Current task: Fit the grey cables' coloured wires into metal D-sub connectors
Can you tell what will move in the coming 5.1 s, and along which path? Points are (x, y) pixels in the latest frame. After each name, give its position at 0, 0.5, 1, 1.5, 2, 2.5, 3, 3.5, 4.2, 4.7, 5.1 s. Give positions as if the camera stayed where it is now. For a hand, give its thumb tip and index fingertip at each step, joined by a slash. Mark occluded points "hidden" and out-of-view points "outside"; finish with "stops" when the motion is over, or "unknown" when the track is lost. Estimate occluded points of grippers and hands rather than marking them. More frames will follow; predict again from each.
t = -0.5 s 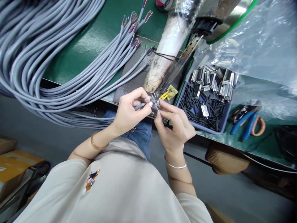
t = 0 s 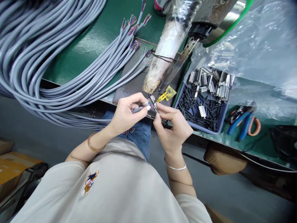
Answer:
grey cable with D-sub connector: (150, 105) (150, 103) (152, 111) (153, 128) (154, 117) (154, 115) (154, 117) (152, 118) (148, 104) (150, 102) (150, 100)
thin solder wire: (156, 108) (162, 111) (169, 114) (169, 111) (170, 108) (171, 105) (174, 105) (166, 105) hidden hidden hidden
left hand: (149, 108)/(145, 109) (147, 105)/(147, 108) (148, 113)/(148, 113) (146, 132)/(149, 131) (152, 124)/(150, 124) (152, 122)/(150, 121) (149, 128)/(151, 123) (149, 124)/(146, 125) (150, 109)/(142, 109) (149, 106)/(143, 105) (150, 106)/(144, 105)
right hand: (156, 114)/(156, 117) (155, 112)/(154, 114) (166, 118)/(164, 116) (167, 124)/(165, 125) (195, 104)/(198, 109) (163, 117)/(159, 120) (159, 120)/(163, 118) (157, 118)/(152, 113) (156, 114)/(159, 118) (158, 111)/(161, 114) (158, 109)/(159, 111)

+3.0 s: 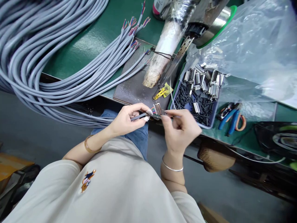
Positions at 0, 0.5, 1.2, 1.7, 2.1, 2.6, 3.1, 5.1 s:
grey cable with D-sub connector: (154, 111) (152, 112) (148, 99) (150, 97) (150, 95) (151, 96) (151, 95) (143, 124)
thin solder wire: (172, 99) (165, 99) hidden hidden hidden hidden hidden (184, 99)
left hand: (149, 121)/(151, 116) (149, 117)/(147, 118) (150, 103)/(142, 103) (149, 100)/(144, 99) (150, 100)/(144, 99) (150, 101)/(144, 99) (151, 99)/(144, 97) (139, 130)/(140, 118)
right hand: (159, 113)/(162, 112) (157, 111)/(152, 107) (156, 108)/(158, 112) (157, 105)/(160, 108) (157, 103)/(159, 105) (157, 102)/(157, 105) (155, 101)/(155, 104) (213, 117)/(221, 111)

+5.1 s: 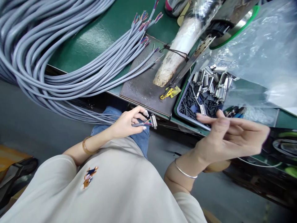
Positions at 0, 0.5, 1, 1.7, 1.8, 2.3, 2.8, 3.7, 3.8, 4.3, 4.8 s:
grey cable with D-sub connector: (148, 123) (144, 130) (128, 125) hidden hidden hidden hidden hidden hidden hidden hidden
grey cable with coloured wires: (149, 56) (149, 56) (141, 64) (152, 109) (153, 110) (152, 111) (151, 112) (151, 113) stops
thin solder wire: (197, 100) hidden hidden (184, 102) (181, 100) (176, 98) (173, 99) stops
left hand: (144, 129)/(146, 116) (139, 134)/(143, 125) (137, 76)/(138, 76) (163, 115)/(161, 112) (163, 114)/(158, 111) (159, 116)/(155, 113) (156, 115)/(154, 114) (154, 114)/(154, 115) stops

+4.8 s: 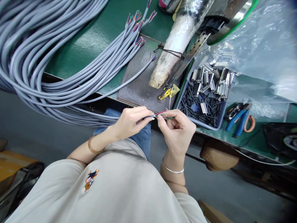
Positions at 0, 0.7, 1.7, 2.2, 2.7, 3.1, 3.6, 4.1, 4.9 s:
left hand: (152, 118)/(154, 118) (152, 117)/(145, 114) (153, 119)/(146, 114) (151, 113)/(147, 111) (152, 114)/(147, 111) (153, 117)/(150, 113) (156, 120)/(151, 119) (154, 118)/(148, 117) (157, 114)/(150, 114)
right hand: (159, 115)/(158, 117) (150, 112)/(151, 115) (151, 113)/(151, 115) (153, 112)/(153, 114) (153, 112)/(153, 113) (151, 114)/(152, 115) (155, 115)/(155, 116) (156, 117)/(156, 123) (172, 113)/(165, 117)

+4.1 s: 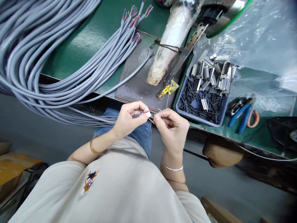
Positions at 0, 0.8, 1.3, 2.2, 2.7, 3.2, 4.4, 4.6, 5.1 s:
grey cable with coloured wires: (148, 113) (149, 111) (149, 111) (143, 107) (140, 105) (149, 108) (151, 104) (151, 102) (151, 99)
metal D-sub connector: (205, 104) (205, 104) (205, 104) (202, 98) (211, 99) (215, 110) (164, 104) (162, 101) (162, 99)
thin solder wire: (168, 100) (171, 98) (170, 98) (191, 64) (190, 64) (192, 79) (167, 98) (162, 97) hidden
left hand: (153, 116)/(147, 116) (154, 112)/(148, 112) (154, 111)/(147, 112) (149, 110)/(142, 111) (146, 108)/(139, 108) (154, 111)/(148, 112) (157, 107)/(152, 108) (157, 104)/(153, 105) (158, 100)/(153, 103)
right hand: (154, 115)/(154, 121) (170, 110)/(163, 114) (156, 114)/(155, 119) (204, 102)/(203, 106) (208, 103)/(210, 106) (216, 110)/(225, 115) (169, 107)/(170, 110) (166, 107)/(166, 109) (164, 105)/(164, 110)

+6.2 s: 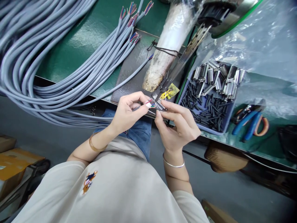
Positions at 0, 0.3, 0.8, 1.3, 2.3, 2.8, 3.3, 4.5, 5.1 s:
grey cable with coloured wires: (148, 105) (147, 106) (147, 107) (147, 106) (147, 106) (148, 106) (148, 105) (143, 114) (145, 113)
metal D-sub connector: (159, 104) (157, 106) (156, 103) (156, 103) (156, 102) (156, 102) (156, 103) (152, 111) (153, 108)
left hand: (154, 105)/(148, 108) (152, 107)/(147, 110) (152, 108)/(148, 111) (150, 107)/(147, 112) (150, 108)/(148, 112) (150, 107)/(148, 112) (150, 107)/(146, 111) (152, 119)/(147, 109) (150, 116)/(146, 115)
right hand: (157, 112)/(156, 115) (155, 115)/(155, 118) (157, 112)/(160, 115) (156, 111)/(159, 115) (155, 110)/(158, 113) (155, 109)/(157, 111) (155, 110)/(158, 115) (156, 119)/(158, 122) (156, 116)/(157, 117)

